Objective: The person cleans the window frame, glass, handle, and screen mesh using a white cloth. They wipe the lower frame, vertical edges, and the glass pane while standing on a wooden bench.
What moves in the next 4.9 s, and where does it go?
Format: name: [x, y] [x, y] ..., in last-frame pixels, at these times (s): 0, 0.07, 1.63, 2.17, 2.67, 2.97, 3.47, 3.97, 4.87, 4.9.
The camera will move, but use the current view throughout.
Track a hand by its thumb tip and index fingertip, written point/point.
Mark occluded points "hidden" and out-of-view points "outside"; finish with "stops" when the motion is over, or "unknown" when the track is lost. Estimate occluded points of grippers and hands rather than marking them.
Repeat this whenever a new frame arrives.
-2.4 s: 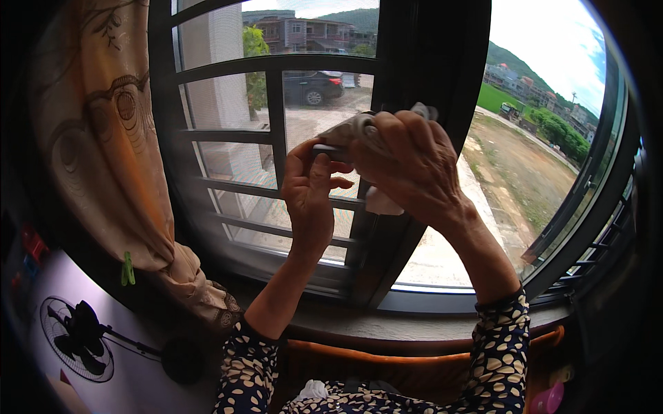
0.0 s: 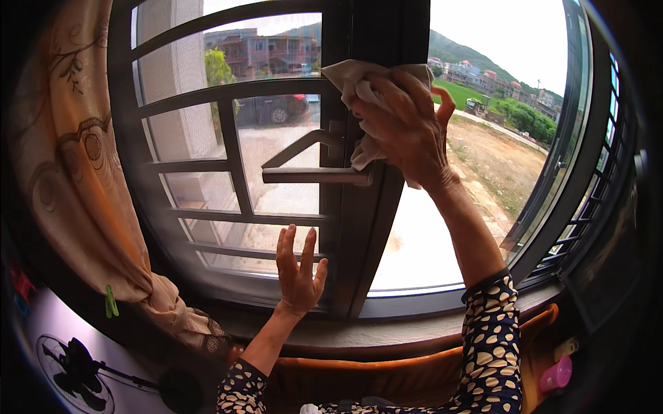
white cloth: [371, 101] [368, 95] [359, 212] [326, 235] [289, 262] [351, 225] [405, 193] [396, 224] [397, 269] [398, 270]
dark-framed mesh window screen with handle: [249, 150] [249, 150] [249, 150] [249, 150] [249, 150] [249, 150] [260, 187] [256, 186] [242, 184] [240, 188]
left hand: [323, 260]/[314, 232] [325, 262]/[315, 233] [294, 319]/[274, 301] [264, 315]/[248, 296] [251, 325]/[237, 309] [272, 274]/[251, 253] [374, 180]/[349, 162] [365, 175]/[338, 169] [363, 251]/[295, 243] [363, 262]/[290, 250]
right hand: [367, 129]/[356, 108] [364, 121]/[352, 97] [353, 236]/[347, 221] [318, 256]/[312, 249] [286, 280]/[277, 279] [341, 252]/[336, 245] [398, 208]/[409, 183] [400, 223]/[402, 197] [408, 271]/[405, 250] [408, 271]/[405, 249]

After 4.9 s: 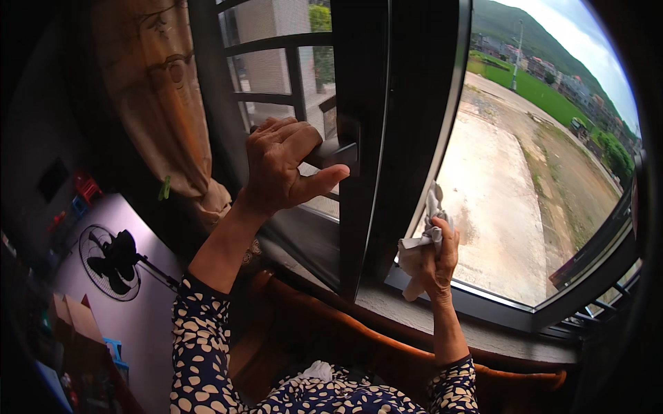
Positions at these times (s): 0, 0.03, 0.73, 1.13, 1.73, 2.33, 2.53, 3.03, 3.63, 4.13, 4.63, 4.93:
white cloth: [424, 238] [425, 239] [409, 247] [379, 264] [306, 277] [240, 280] [226, 270] [179, 282] [30, 190] [86, 240] [91, 250] [72, 214]
dark-framed mesh window screen with handle: [288, 109] [284, 111] [136, 248] [103, 234] [112, 204] [121, 210] [84, 141] stops
left hand: [352, 174]/[306, 156] [346, 181]/[300, 160] [219, 340]/[134, 368] [125, 336]/[87, 341] [83, 269]/[72, 267] [84, 240]/[77, 239] [90, 254]/[69, 258] [183, 282]/[178, 275] [44, 193]/[31, 187] [99, 255]/[83, 235] [80, 274]/[97, 245] [59, 257]/[48, 250]
right hand: [434, 246]/[436, 221] [435, 246]/[437, 220] [417, 243]/[419, 217] [386, 259]/[380, 237] [312, 275]/[310, 245] [237, 267]/[237, 256] [225, 258]/[220, 249] [201, 297]/[182, 274] [199, 295]/[193, 294] [169, 291]/[163, 289] [108, 272]/[92, 245] [86, 227]/[62, 203]

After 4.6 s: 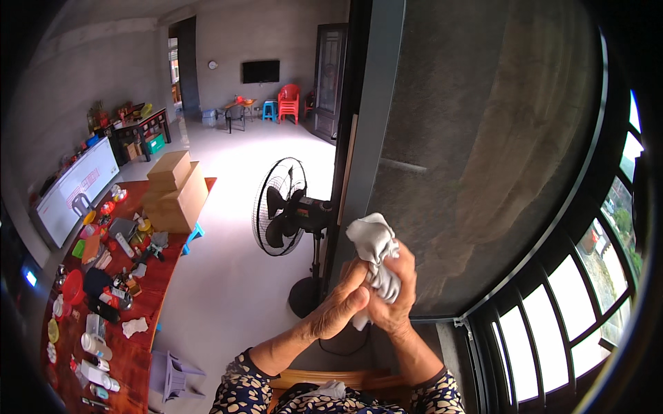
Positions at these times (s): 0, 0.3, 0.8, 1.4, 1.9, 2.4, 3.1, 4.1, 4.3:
white cloth: [374, 259] [399, 210] [374, 249] [386, 171] [406, 113] [406, 141] [356, 76] [397, 79] [391, 107]
dark-framed mesh window screen with handle: [471, 150] [471, 150] [471, 150] [474, 150] [474, 159] [475, 159] [461, 165] stops
left hand: [362, 291]/[375, 252] [313, 216]/[298, 187] [372, 249]/[374, 225] [363, 198]/[343, 172] [369, 202]/[353, 182] stops
right hand: [359, 285]/[384, 258] [396, 236]/[407, 192] [373, 274]/[373, 227] [368, 189]/[351, 172] [385, 128]/[370, 116] [388, 160]/[378, 155] [367, 69]/[332, 51] [385, 95]/[372, 72] [383, 117]/[371, 94]

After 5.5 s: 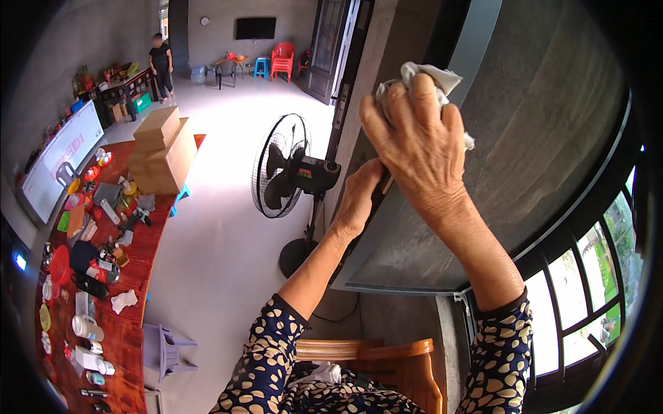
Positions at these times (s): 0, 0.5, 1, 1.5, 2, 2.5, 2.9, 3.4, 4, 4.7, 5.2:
white cloth: [423, 95] [383, 208] [398, 192] [374, 237] [382, 187] [352, 237] [392, 178] [362, 235] [380, 216] [432, 80] outside
dark-framed mesh window screen with handle: [502, 150] [512, 154] [492, 161] [499, 159] [496, 160] [493, 161] [498, 162] [497, 166] [505, 159] [522, 129] [511, 129]
left hand: [372, 160]/[391, 161] [340, 174]/[386, 181] [364, 184]/[378, 190] [359, 176]/[376, 182] [326, 176]/[376, 182] [332, 192]/[364, 206] [351, 210]/[363, 202] [331, 207]/[355, 211] [347, 212]/[363, 211] [370, 229]/[365, 214] [371, 231]/[367, 219]
right hand: [389, 122]/[379, 99] [373, 234]/[361, 225] [373, 203]/[373, 184] [363, 256]/[352, 243] [355, 216]/[350, 200] [337, 260]/[332, 248] [383, 200]/[391, 171] [358, 241]/[371, 230] [372, 232]/[373, 211] [427, 96]/[417, 63] outside

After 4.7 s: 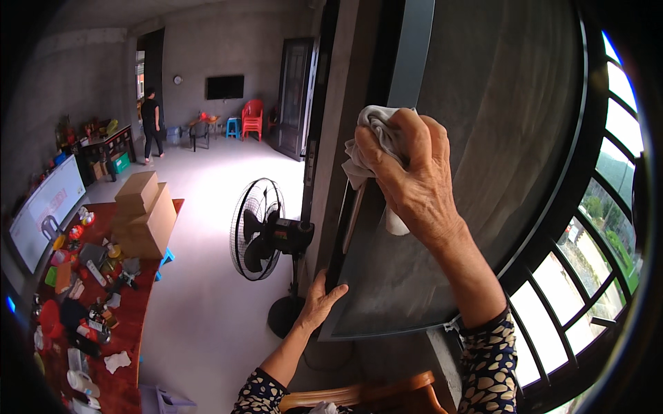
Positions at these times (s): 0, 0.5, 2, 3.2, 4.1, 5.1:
white cloth: [379, 150] [396, 54] [310, 282] [336, 275] [334, 309] [314, 300]
dark-framed mesh window screen with handle: [471, 171] [461, 174] [463, 189] [437, 198] stops
left hand: [347, 285]/[342, 271] [349, 286]/[345, 275] [299, 279]/[303, 265] [352, 287]/[345, 274] [344, 315]/[346, 309] [325, 303]/[315, 288]
right hand: [377, 164]/[363, 138] [382, 7]/outside [345, 304]/[328, 273] [342, 188]/[345, 183] [344, 186]/[345, 181] [344, 187]/[347, 188]

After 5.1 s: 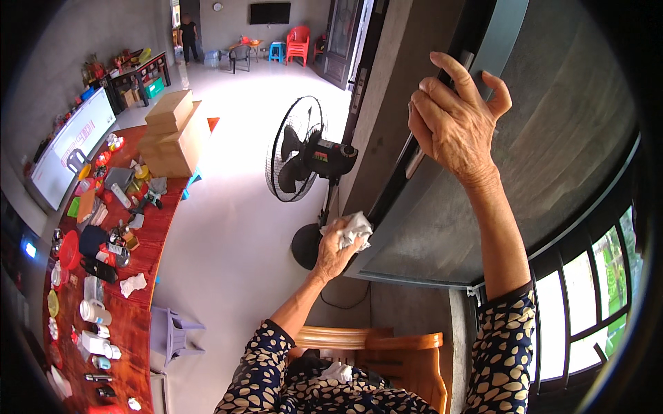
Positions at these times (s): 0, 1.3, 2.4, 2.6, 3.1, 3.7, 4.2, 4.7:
white cloth: [351, 231] [380, 215] [414, 264] [402, 201] [370, 246] [344, 265] [350, 277] [346, 269]
dark-framed mesh window screen with handle: [513, 150] [509, 168] [509, 168] [498, 168] [476, 172] [468, 192] [467, 183] [470, 188]
left hand: [363, 236]/[354, 217] [387, 225]/[394, 208] [326, 270]/[332, 264] [329, 241]/[327, 233] [327, 235]/[348, 231] [317, 247]/[342, 250] [321, 250]/[341, 247] [315, 255]/[334, 253]
right hand: [416, 103]/[421, 104] [433, 210]/[433, 198] [410, 273]/[414, 254] [392, 219]/[392, 203] [354, 254]/[351, 241] [338, 280]/[333, 267] [350, 292]/[345, 280] [336, 287]/[332, 277]

